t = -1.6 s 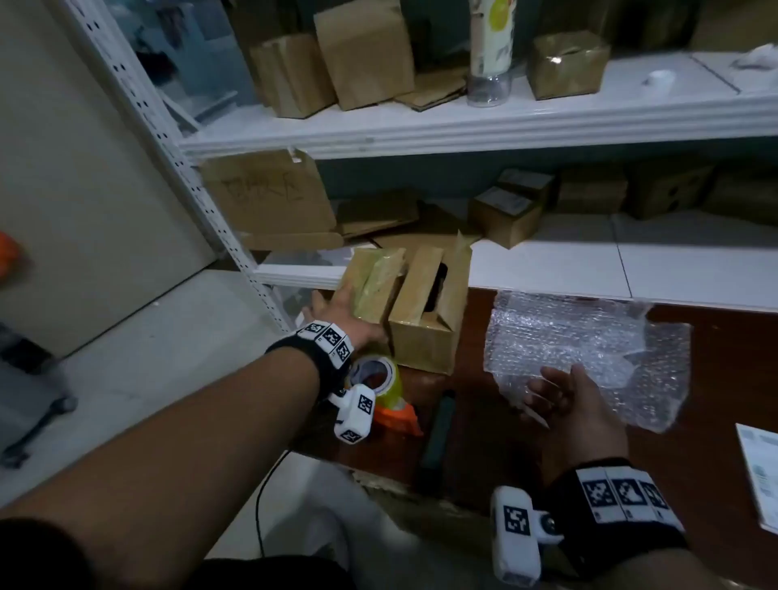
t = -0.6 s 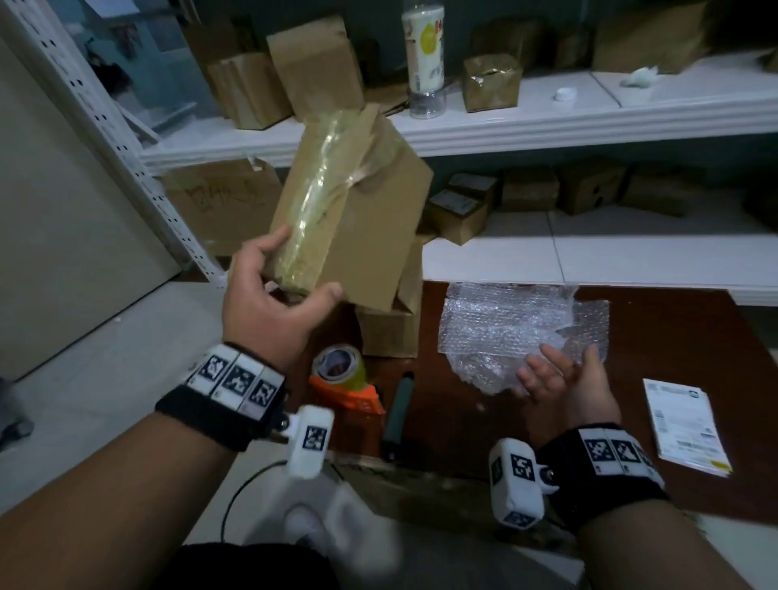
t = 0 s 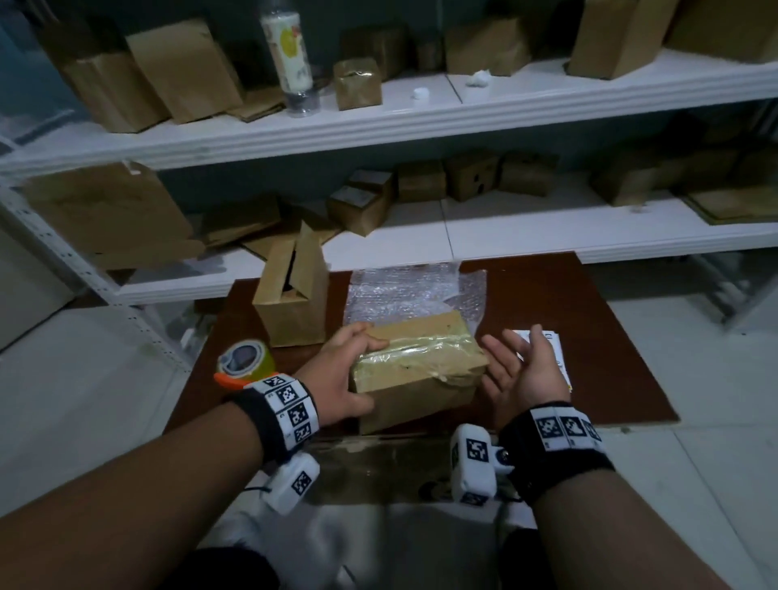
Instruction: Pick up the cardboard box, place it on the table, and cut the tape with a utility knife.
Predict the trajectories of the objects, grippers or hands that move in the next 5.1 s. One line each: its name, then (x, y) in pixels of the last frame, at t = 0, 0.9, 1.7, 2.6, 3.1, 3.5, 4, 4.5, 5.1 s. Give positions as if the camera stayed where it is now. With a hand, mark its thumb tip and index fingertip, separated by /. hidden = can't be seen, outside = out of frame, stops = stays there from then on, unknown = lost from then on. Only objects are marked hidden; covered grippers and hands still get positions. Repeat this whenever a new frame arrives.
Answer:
taped cardboard box: (417, 370) (407, 360) (407, 360) (395, 355) (414, 357) (361, 365) (354, 366) stops
dark green utility knife: (303, 390) (308, 386) (312, 368) (457, 344) (511, 331) (449, 338) (335, 317) (327, 331) (324, 335)
left hand: (373, 404)/(388, 346) (310, 409)/(294, 392) (306, 379)/(318, 383) (343, 349)/(337, 347) (359, 353)/(345, 337) (292, 347)/(295, 335) (290, 343)/(294, 335) (290, 348)/(300, 343) (289, 350)/(296, 357)
right hand: (530, 323)/(498, 328) (495, 321)/(472, 333) (462, 327)/(452, 335) (465, 311)/(439, 324) (490, 326)/(482, 324) (434, 338)/(430, 332) (337, 332)/(339, 341) (315, 334)/(317, 320) (318, 335)/(325, 321)

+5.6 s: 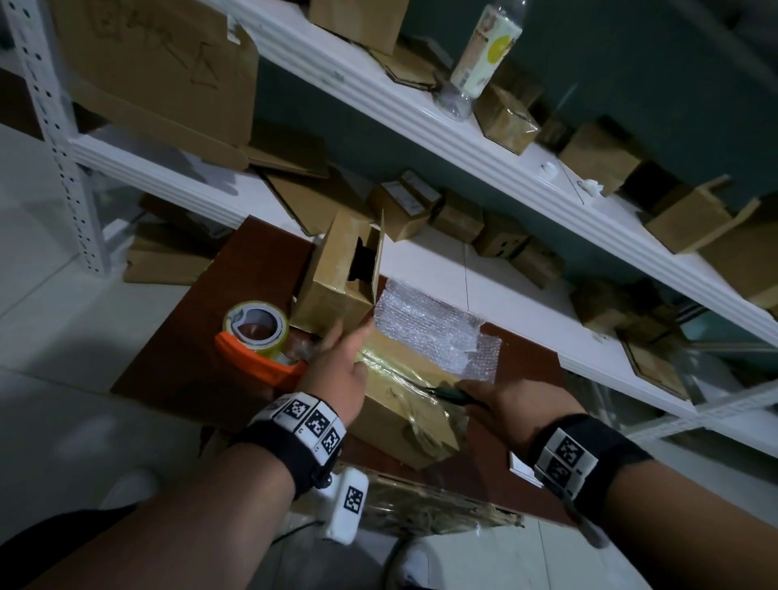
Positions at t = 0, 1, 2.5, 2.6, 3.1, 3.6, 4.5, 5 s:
taped cardboard box: (404, 400) (413, 398) (413, 397) (413, 387) (415, 398) (409, 400) (414, 372) (415, 370)
dark green utility knife: (452, 394) (535, 417) (495, 402) (490, 402) (475, 399) (472, 377) (496, 455) (491, 460)
left hand: (357, 363)/(374, 320) (392, 373)/(384, 338) (390, 393)/(369, 348) (397, 398)/(373, 364) (408, 412)/(378, 395) (404, 415)/(409, 353) (422, 385)/(405, 352) (424, 382)/(405, 351)
right hand: (462, 404)/(454, 379) (544, 423)/(525, 395) (488, 420)/(489, 423) (479, 423)/(482, 417) (461, 418)/(459, 413) (467, 390)/(462, 396) (499, 477)/(491, 441) (498, 483)/(490, 442)

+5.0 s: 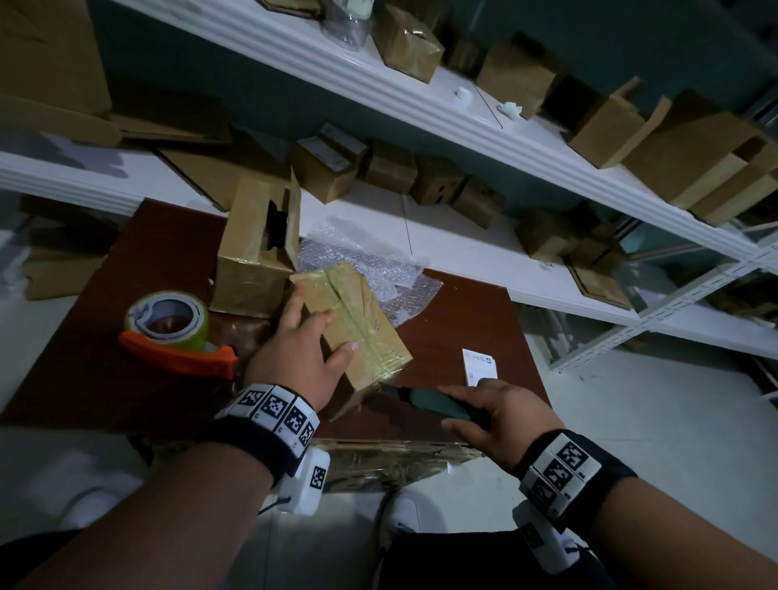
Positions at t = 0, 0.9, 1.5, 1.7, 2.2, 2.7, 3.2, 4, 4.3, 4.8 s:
dark green utility knife: (435, 403) (437, 399) (491, 369) (453, 381) (442, 393) (498, 355) (435, 407) (437, 429) (441, 426) (429, 430)
left hand: (356, 340)/(334, 312) (355, 344)/(334, 314) (354, 343)/(333, 315) (356, 342)/(333, 313) (356, 342)/(334, 315) (357, 342)/(333, 317) (350, 358)/(334, 309) stops
right hand: (444, 424)/(433, 386) (446, 420)/(437, 383) (495, 389)/(490, 363) (458, 402)/(453, 370) (446, 414)/(441, 383) (499, 368)/(496, 352) (440, 392)/(432, 417) (446, 410)/(419, 449) (447, 408)/(423, 445) (439, 410)/(419, 452)

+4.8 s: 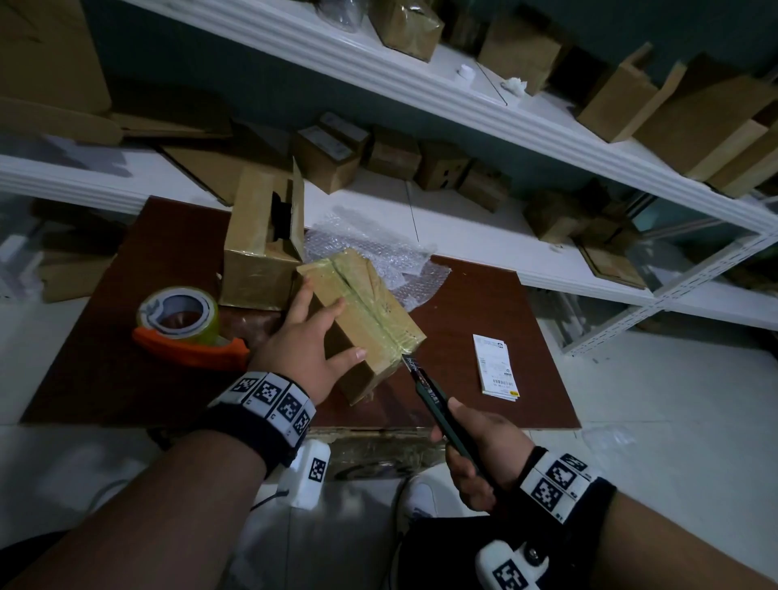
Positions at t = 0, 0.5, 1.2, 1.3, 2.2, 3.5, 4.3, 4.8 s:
taped cardboard box: (362, 320) (361, 319) (367, 322) (370, 328) (368, 339) (395, 355) (388, 354) (387, 356)
dark green utility knife: (442, 415) (429, 430) (459, 323) (449, 325) (468, 340) (450, 358) (452, 362) (451, 367)
left hand: (363, 350)/(344, 299) (364, 349)/(342, 299) (362, 361)/(343, 299) (347, 355)/(347, 307) (389, 358)/(358, 312) (416, 395)/(396, 309) stops
right hand: (452, 395)/(433, 437) (437, 407)/(419, 452) (451, 306)/(438, 330) (434, 312)/(429, 342) (458, 331)/(447, 350) (464, 360)/(457, 390) (460, 363)/(470, 394) (463, 369)/(469, 399)

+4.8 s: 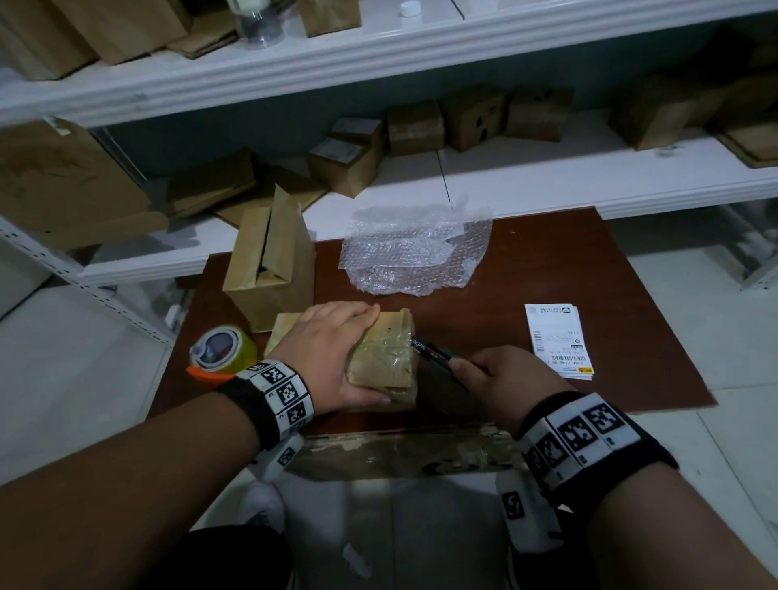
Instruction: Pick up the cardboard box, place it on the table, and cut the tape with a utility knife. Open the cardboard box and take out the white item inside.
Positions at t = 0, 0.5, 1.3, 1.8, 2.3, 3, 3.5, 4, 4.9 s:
dark green utility knife: (438, 358) (442, 361) (451, 385) (486, 351) (464, 348) hidden hidden hidden hidden
left hand: (391, 401)/(375, 305) (391, 402)/(377, 304) (386, 405)/(378, 310) (389, 404)/(380, 308) (390, 404)/(378, 308) (377, 410)/(365, 314) (337, 389)/(357, 344) (347, 400)/(364, 345) (335, 419)/(356, 367)
right hand: (450, 358)/(472, 391) (455, 363)/(484, 395) (469, 386)/(504, 421) (479, 381)/(479, 367) (467, 374)/(474, 348) (400, 357)/(401, 316) (393, 350)/(407, 343) (397, 343)/(411, 344) (405, 338)/(407, 325)

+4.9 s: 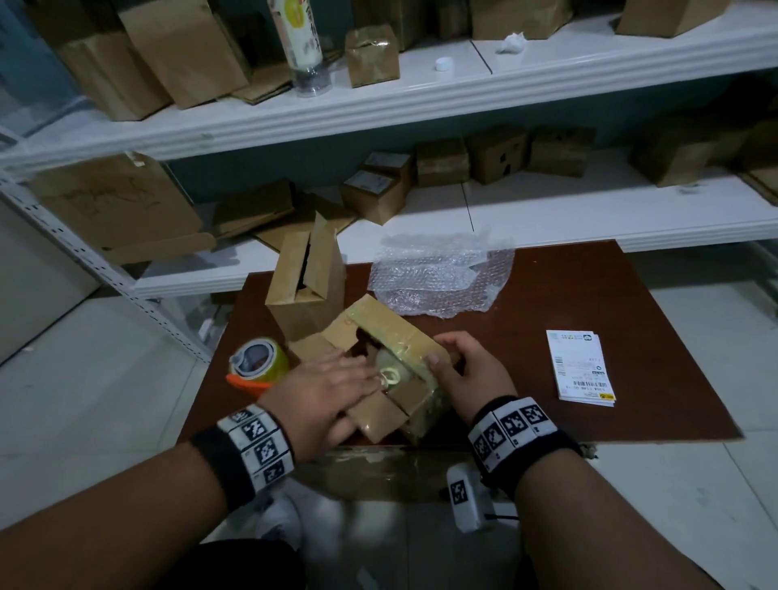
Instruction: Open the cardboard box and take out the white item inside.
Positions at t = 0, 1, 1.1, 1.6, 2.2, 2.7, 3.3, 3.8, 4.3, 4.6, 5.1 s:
taped cardboard box: (385, 370) (397, 363) (393, 364) (394, 367) (400, 373) (394, 373) (409, 373) (410, 371) (391, 367) (399, 361) (450, 317)
round white item in clear wrap: (391, 369) (391, 369) (391, 369) (391, 369) (391, 369) (391, 369) (391, 369) (418, 367) (336, 295) (266, 311) (350, 377)
left hand: (365, 428)/(386, 380) (371, 412)/(376, 390) (374, 410)/(382, 381) (399, 409)/(399, 372) (370, 355)/(345, 340) (320, 334)/(318, 344) (393, 382)/(390, 340) (407, 364)/(406, 349) (307, 287)/(301, 279) (239, 315)/(237, 320) (327, 375)/(329, 380)
right hand: (432, 356)/(433, 344) (454, 345)/(456, 335) (453, 348)/(453, 345) (410, 358)/(449, 336) (417, 379)/(471, 321) (415, 364)/(466, 317) (463, 349)/(472, 309) (435, 363)/(462, 315) (444, 353)/(469, 327) (480, 336)/(480, 344) (521, 328)/(513, 339)

